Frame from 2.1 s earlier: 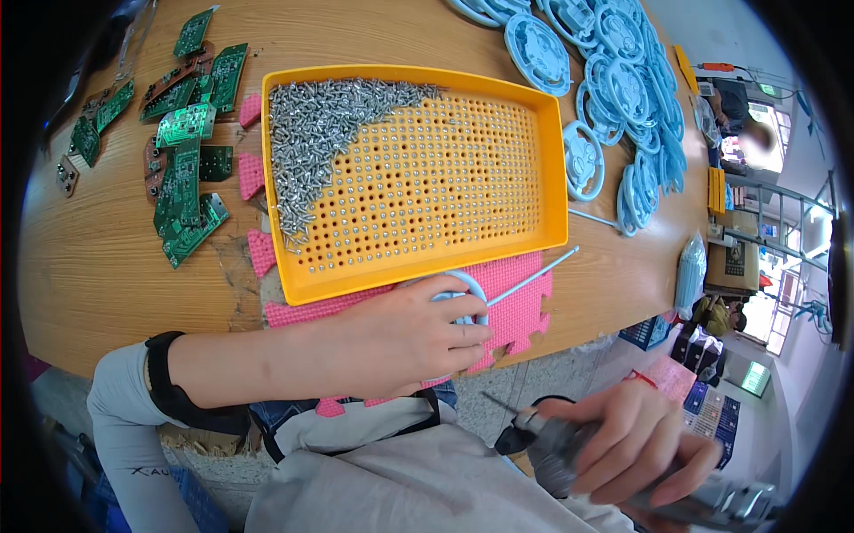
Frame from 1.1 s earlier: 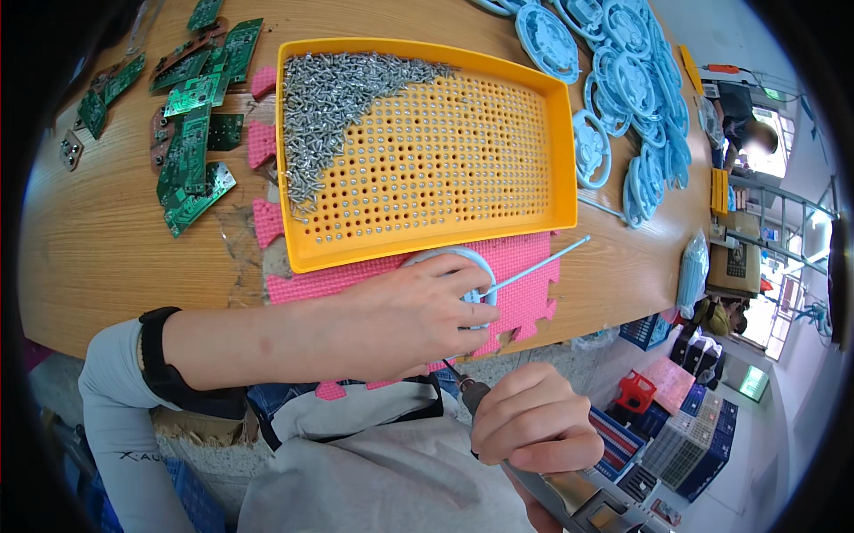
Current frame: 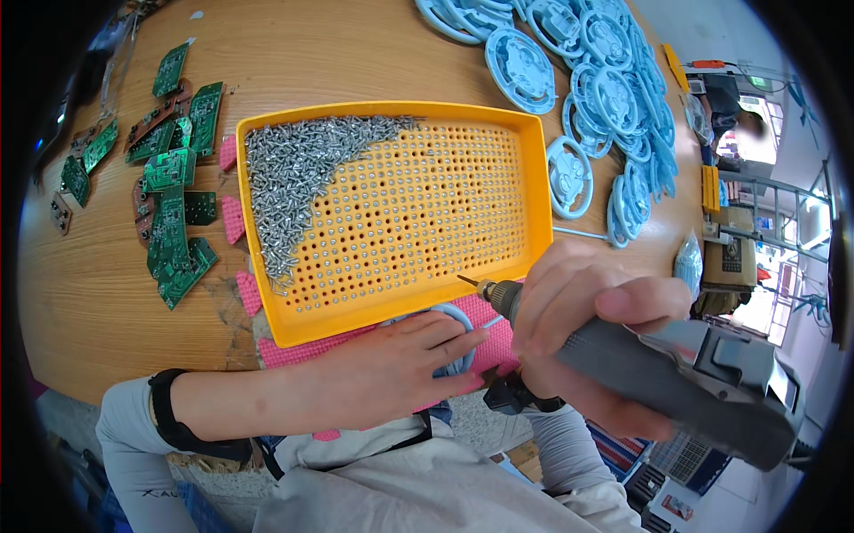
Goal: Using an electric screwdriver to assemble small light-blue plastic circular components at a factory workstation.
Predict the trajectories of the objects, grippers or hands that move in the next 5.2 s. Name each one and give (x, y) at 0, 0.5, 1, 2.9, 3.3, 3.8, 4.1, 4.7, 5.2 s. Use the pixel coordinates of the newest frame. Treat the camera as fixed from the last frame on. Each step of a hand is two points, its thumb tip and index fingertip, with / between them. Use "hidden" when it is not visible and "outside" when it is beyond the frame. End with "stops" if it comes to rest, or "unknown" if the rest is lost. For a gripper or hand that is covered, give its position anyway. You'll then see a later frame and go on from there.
grey electric screwdriver: (660, 373) (631, 378) (666, 425) (681, 333) stops
assembled light-blue toy steering wheel with rod: (430, 344) (430, 345) (416, 343) (204, 504) hidden hidden hidden hidden hidden
light-blue plastic wheel base: hidden hidden hidden outside outside outside (337, 387) (376, 358) (398, 368)
thin light-blue plastic rod: (582, 233) (582, 233) (582, 233) hidden hidden (567, 244) (634, 284) (404, 317) (409, 324)
left hand: (427, 394)/(472, 378) (426, 406)/(472, 364) (435, 396)/(479, 338) outside/(249, 491) (228, 90)/(243, 34) outside (225, 384)/(273, 387) (188, 242)/(159, 197) (146, 310)/(135, 283)
right hand: (631, 468)/(621, 303) (576, 462)/(560, 286) (673, 502)/(673, 398) (636, 307)/(621, 240) (553, 245)/(566, 235) (562, 245)/(572, 244) (613, 294)/(620, 290) (414, 346)/(427, 308) (422, 351)/(421, 311)

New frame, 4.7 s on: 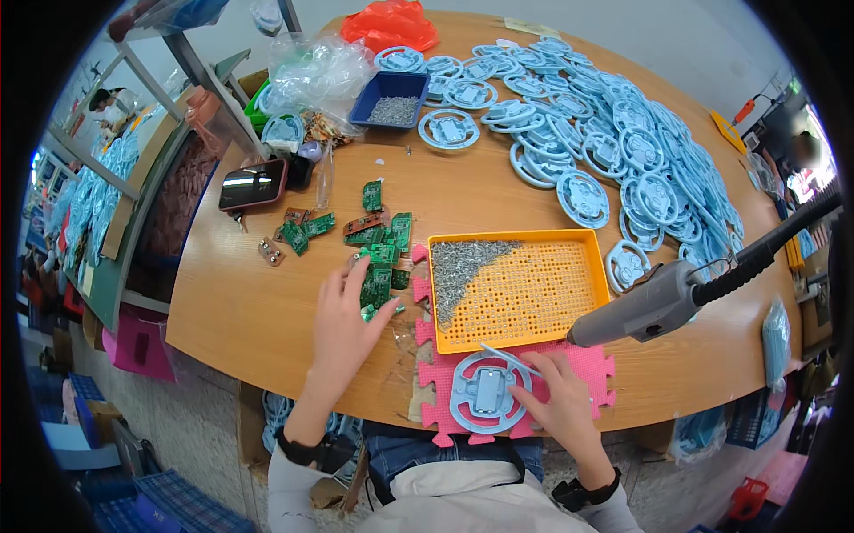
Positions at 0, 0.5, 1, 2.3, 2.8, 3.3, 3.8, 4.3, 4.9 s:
light-blue plastic wheel base: (490, 392) (504, 401) (498, 401) (500, 402) (498, 403) (499, 402) stops
thin light-blue plastic rod: (511, 360) (516, 366) (515, 367) (508, 372) (508, 373) (596, 393) (572, 398) (571, 390) (572, 386)
small brown circuit board: hidden (347, 321) (343, 321) (496, 403) (495, 402) (494, 402) (495, 402) (499, 403) (503, 401)
left hand: (381, 298)/(369, 267) (334, 332)/(333, 313) (340, 323)/(340, 314) (474, 420)/(493, 400) (497, 432)/(495, 403) (494, 431)/(491, 398) (497, 433)/(494, 400) (500, 428)/(500, 399) (504, 426)/(505, 398)
right hand: (517, 388)/(527, 359) (522, 392)/(523, 362) (527, 384)/(525, 364) (523, 388)/(524, 366) (523, 388)/(523, 366) (594, 396)/(592, 386) (566, 405)/(558, 395) (568, 399)/(551, 390) (563, 399)/(550, 388)

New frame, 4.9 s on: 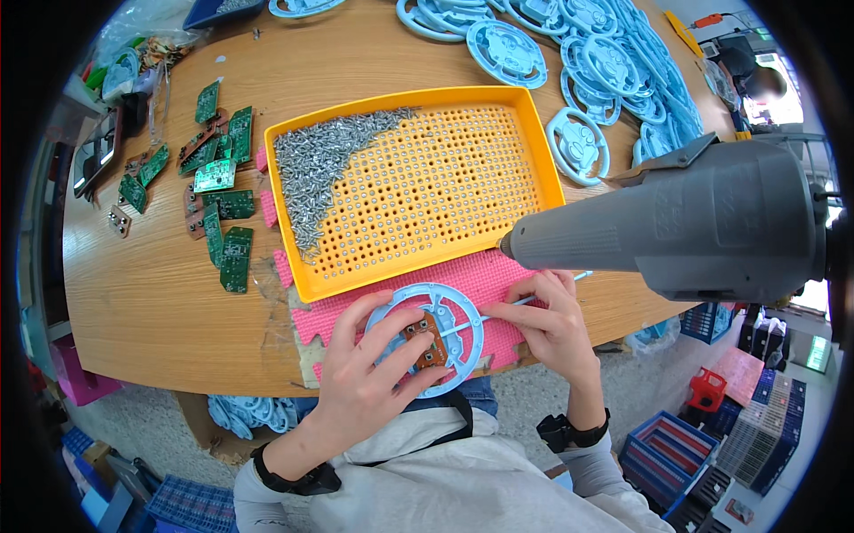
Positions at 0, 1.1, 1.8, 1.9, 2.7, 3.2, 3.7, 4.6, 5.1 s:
grey electric screwdriver: (681, 224) (715, 307) (678, 277) (679, 280) (638, 457) (590, 461) (598, 452) (683, 276) (646, 461)
right hand: (508, 322)/(488, 310) (743, 338)/(668, 183) (656, 329)/(575, 159) (650, 327)/(574, 161) (555, 443)/(572, 410) (476, 449)/(497, 416) (558, 505)/(535, 433) (654, 326)/(593, 170) (612, 505)/(629, 446)

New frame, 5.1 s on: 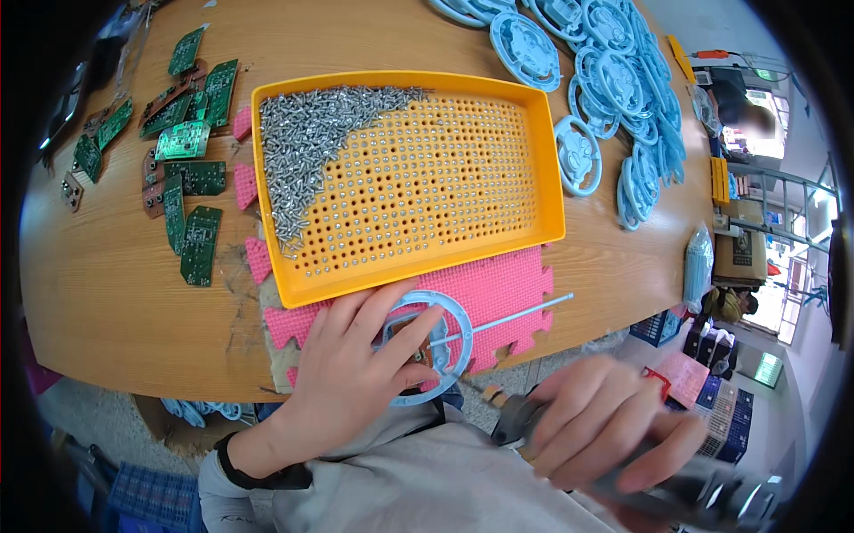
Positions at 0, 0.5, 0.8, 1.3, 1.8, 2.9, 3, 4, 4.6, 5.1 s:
grey electric screwdriver: (627, 466) (528, 497) (505, 500) (572, 496) (685, 281) (692, 334) (691, 355) (543, 481) (668, 409) (682, 285)
thin light-blue plastic rod: (504, 320) (500, 323) (498, 323) (500, 312) (501, 306) (503, 294) stops
left hand: (422, 376)/(429, 312) (432, 379)/(440, 309) (431, 379)/(439, 307) (426, 375)/(432, 305) (430, 378)/(428, 309) (434, 373)/(423, 308) (434, 374)/(425, 309) (433, 367)/(429, 302) (432, 368)/(418, 294) (429, 369)/(397, 283)
right hand: (625, 513)/(644, 466) (482, 502)/(503, 493) (461, 505)/(482, 500) (523, 518)/(520, 510) (688, 351)/(651, 215) (719, 422)/(710, 290) (719, 445)/(717, 320) (493, 487)/(519, 474) (682, 472)/(685, 403) (680, 353)/(644, 226)

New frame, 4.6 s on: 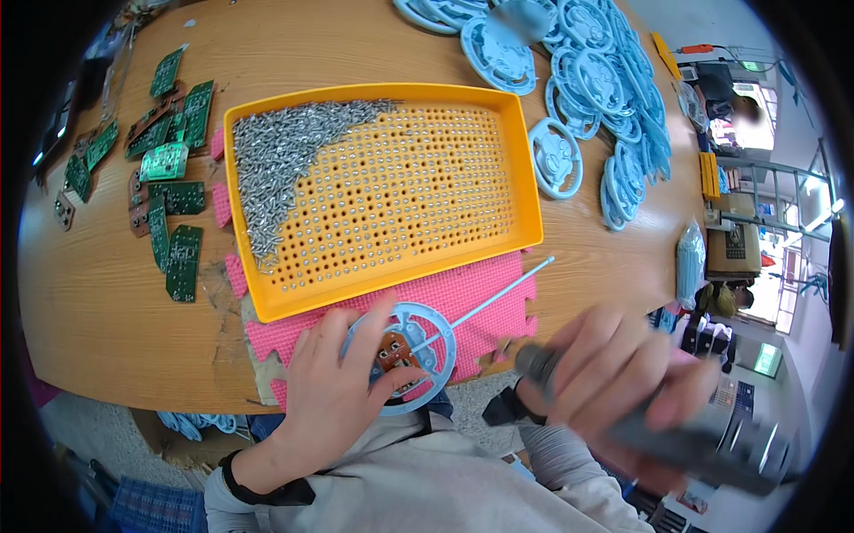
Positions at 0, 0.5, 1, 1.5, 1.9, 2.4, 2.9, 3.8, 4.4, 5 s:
grey electric screwdriver: (647, 416) (660, 284) (672, 315) (537, 471) (512, 488) outside (663, 312) (666, 272) stops
light-blue plastic wheel cover: (555, 159) (555, 159) (555, 159) (555, 159) (555, 159) (555, 159) (555, 159) (585, 310) (396, 355) (395, 357)
thin light-blue plastic rod: (486, 304) (483, 303) (483, 303) (481, 299) (484, 300) (507, 290) (470, 332) (479, 320) (501, 328) (501, 332)
left hand: (416, 378)/(397, 304) (412, 378)/(377, 294) (416, 378)/(379, 296) (406, 374)/(382, 295) (403, 371)/(384, 296) (403, 368)/(388, 292) (402, 372)/(381, 296) (349, 390)/(327, 336) (346, 384)/(346, 337) (363, 389)/(346, 329)
right hand: (667, 480)/(665, 410) (662, 356)/(618, 226) (692, 389)/(668, 251) (506, 465)/(484, 435) (446, 490)/(438, 440) (464, 480)/(443, 453) (621, 340)/(535, 217) (572, 345)/(599, 282) (419, 397)/(373, 371) (409, 396)/(371, 362)

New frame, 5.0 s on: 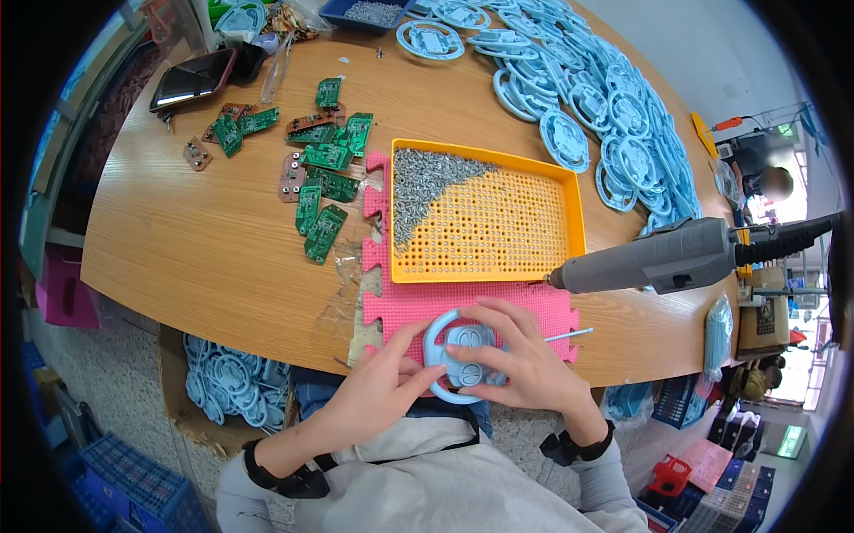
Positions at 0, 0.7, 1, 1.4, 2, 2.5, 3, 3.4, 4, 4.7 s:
grey electric screwdriver: (654, 261) (654, 261) (654, 261) (654, 261) (654, 261) (654, 261) (669, 265) (687, 302) (657, 258) (678, 302)
light-blue plastic wheel base: (466, 361) (456, 361) (457, 360) (467, 375) (454, 386) (499, 400) (479, 333) (487, 335) (485, 341) (490, 345)
light-blue plastic wheel cover: (464, 356) (453, 359) (454, 356) (466, 369) (449, 389) (497, 410) (476, 339) (484, 341) (482, 349) (488, 353)
thin light-blue plastic rod: (552, 338) (543, 339) (544, 339) (559, 352) (564, 386) (587, 364) (533, 321) (558, 307) (545, 318) (563, 311)
left hand: (436, 372)/(430, 325) (433, 375)/(436, 336) (435, 365)/(439, 330) (439, 383)/(446, 345) (443, 378)/(442, 348) (488, 421)/(525, 372) (469, 383)/(499, 359) (475, 385)/(504, 354) (478, 393)/(502, 356) (479, 393)/(503, 357)
right hand: (469, 390)/(451, 346) (434, 402)/(423, 317) (433, 394)/(425, 311) (492, 357)/(469, 332) (468, 410)/(462, 365) (523, 399)/(522, 372) (604, 278)/(613, 232) (692, 381)/(681, 254) (667, 323)/(637, 218) (689, 350)/(685, 249)

